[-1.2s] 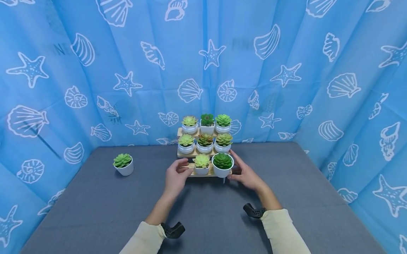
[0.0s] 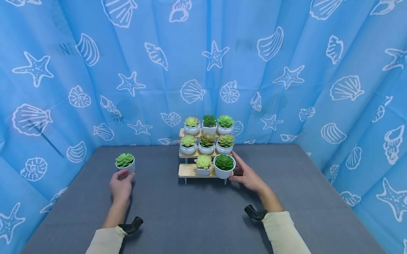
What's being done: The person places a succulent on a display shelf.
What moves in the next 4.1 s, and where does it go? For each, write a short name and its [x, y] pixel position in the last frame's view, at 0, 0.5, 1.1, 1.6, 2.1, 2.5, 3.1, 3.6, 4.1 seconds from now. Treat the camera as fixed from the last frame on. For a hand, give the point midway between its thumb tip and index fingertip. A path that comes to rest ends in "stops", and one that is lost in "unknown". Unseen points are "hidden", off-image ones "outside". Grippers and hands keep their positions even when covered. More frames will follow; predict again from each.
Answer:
green succulent in a round white pot: [126, 163] [125, 162] [126, 161] [127, 163] [142, 168] [157, 167] [170, 163] [178, 164] [182, 164]
left hand: [133, 171] [126, 168] [126, 160] [129, 163] [143, 168] [159, 166] [173, 162] [181, 162] [186, 162]

